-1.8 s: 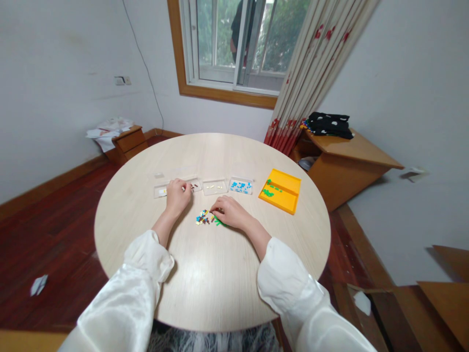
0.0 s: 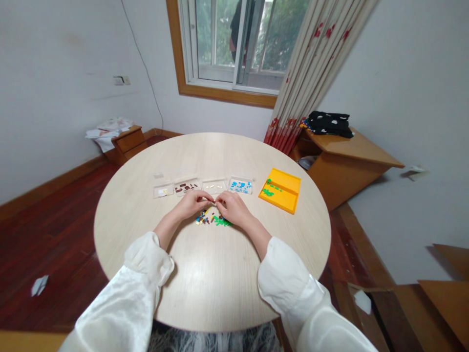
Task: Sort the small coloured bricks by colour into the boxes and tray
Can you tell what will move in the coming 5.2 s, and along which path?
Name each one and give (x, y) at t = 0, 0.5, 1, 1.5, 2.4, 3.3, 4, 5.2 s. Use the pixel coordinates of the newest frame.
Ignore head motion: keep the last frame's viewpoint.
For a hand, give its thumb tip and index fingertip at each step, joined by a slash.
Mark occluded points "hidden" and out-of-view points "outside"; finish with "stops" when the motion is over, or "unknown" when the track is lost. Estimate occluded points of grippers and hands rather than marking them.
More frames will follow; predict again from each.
small brown brick: (215, 202) (214, 202) (208, 196) (184, 184) (187, 182) (188, 184) hidden hidden
left hand: (211, 203)/(213, 203) (212, 202)/(214, 202) (205, 197)/(208, 197) (181, 185)/(183, 183) (186, 184)/(187, 184) (184, 186)/(188, 184) (186, 186)/(192, 188) (196, 194)/(201, 197)

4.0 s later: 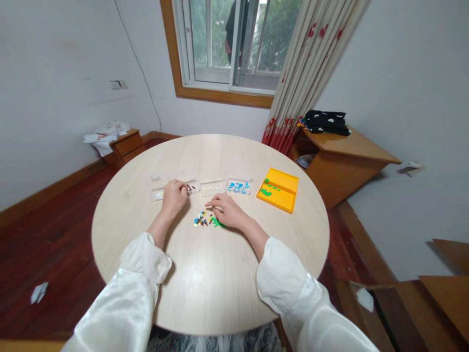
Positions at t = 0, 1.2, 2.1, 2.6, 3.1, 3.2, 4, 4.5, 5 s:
small brown brick: hidden (215, 207) (214, 198) (213, 197) (191, 186) stops
left hand: (183, 188)/(189, 191) (193, 196)/(199, 199) (211, 200)/(214, 199) (211, 199)/(213, 199) (189, 190)/(193, 188) (188, 191)/(193, 188) (187, 192)/(190, 190) (191, 190)/(193, 190) (193, 189)/(194, 191)
right hand: (214, 209)/(205, 208) (217, 207)/(214, 208) (213, 198)/(216, 196) (212, 200)/(214, 198) (214, 202)/(212, 198) (214, 202)/(212, 199) (215, 204)/(210, 200) (214, 206)/(208, 200) (211, 211)/(204, 213)

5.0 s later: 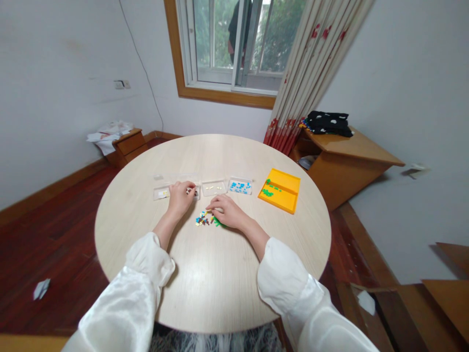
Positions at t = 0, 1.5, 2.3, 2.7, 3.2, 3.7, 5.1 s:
small yellow brick: (207, 210) (211, 198) (201, 189) (165, 180) (159, 190) (158, 190) hidden
small yellow brick: hidden hidden hidden hidden hidden (215, 211) (214, 199)
left hand: (195, 188)/(196, 190) (210, 198)/(211, 198) (200, 190)/(201, 191) (164, 180)/(166, 181) (157, 189)/(158, 190) (156, 192)/(156, 192) (215, 200)/(213, 202)
right hand: (213, 211)/(206, 212) (219, 201)/(215, 202) (215, 206)/(211, 208) (214, 210)/(210, 212) (215, 209)/(211, 212) (217, 210)/(215, 213) (215, 200)/(213, 201)

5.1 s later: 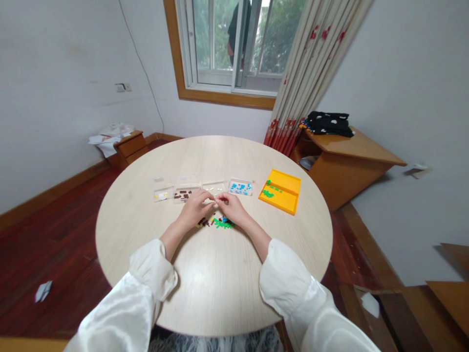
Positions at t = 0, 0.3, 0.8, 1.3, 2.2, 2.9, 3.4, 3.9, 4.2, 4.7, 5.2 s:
small yellow brick: (215, 200) (214, 200) (201, 189) (163, 183) (167, 189) hidden hidden hidden hidden hidden hidden
small yellow brick: hidden hidden hidden hidden (212, 219) (211, 214) (212, 202) (211, 202) (211, 201) (164, 178) (165, 191)
left hand: (215, 202)/(214, 203) (214, 201)/(214, 202) (199, 189)/(200, 191) (162, 185)/(163, 185) (166, 189)/(167, 190) (173, 182)/(168, 193) (208, 198)/(207, 203) (212, 203)/(212, 205) (211, 201)/(210, 203) (162, 181)/(166, 178) (162, 191)/(165, 189)
right hand: (215, 201)/(214, 202) (215, 200)/(212, 203) (214, 203)/(209, 203) (214, 219)/(213, 220) (215, 219)/(212, 221) (213, 213)/(212, 215) (214, 203)/(212, 206) (213, 203)/(213, 203) (215, 202)/(213, 203) stops

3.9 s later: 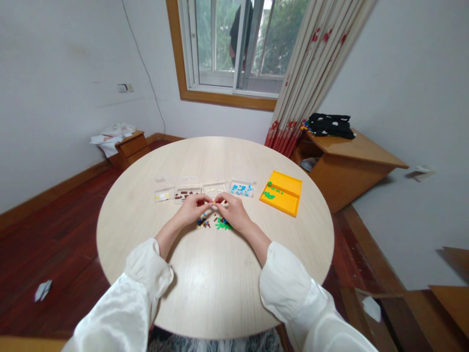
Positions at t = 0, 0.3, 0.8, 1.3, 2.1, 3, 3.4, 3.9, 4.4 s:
small yellow brick: (213, 203) (213, 202) (165, 179) (166, 191) (167, 192) (168, 196) stops
small brown brick: hidden hidden hidden hidden (215, 214) (215, 206) (213, 202) (212, 202) (210, 199)
left hand: (214, 204)/(213, 206) (213, 202)/(211, 204) (164, 182)/(168, 179) (163, 191)/(166, 189) (166, 186)/(167, 192) (205, 198)/(202, 201) (214, 204)/(215, 204) (213, 204)/(214, 203) (208, 200)/(210, 200)
right hand: (214, 204)/(214, 205) (216, 204)/(214, 205) (218, 201)/(215, 200) (218, 202)/(214, 202) (219, 211)/(212, 214) (217, 207)/(212, 209) (215, 206)/(212, 207) (216, 205)/(211, 205) (220, 207)/(210, 203)

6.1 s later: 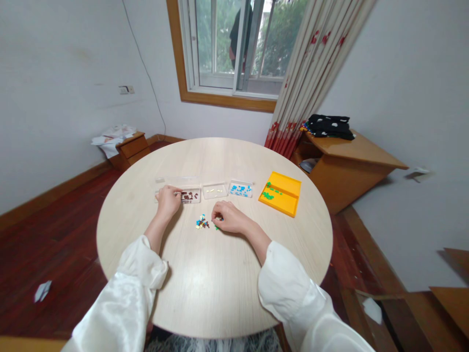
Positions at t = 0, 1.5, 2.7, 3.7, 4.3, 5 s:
small brown brick: (213, 220) (214, 204) (182, 190) (183, 192) (181, 196) (183, 197)
left hand: (178, 193)/(182, 192) (211, 205)/(211, 207) (181, 190)/(182, 191) (180, 194)/(184, 193) (178, 196)/(183, 198) (182, 192)/(183, 193)
right hand: (216, 219)/(214, 222) (216, 205)/(214, 203) (216, 207)/(213, 205) (216, 209)/(213, 208) stops

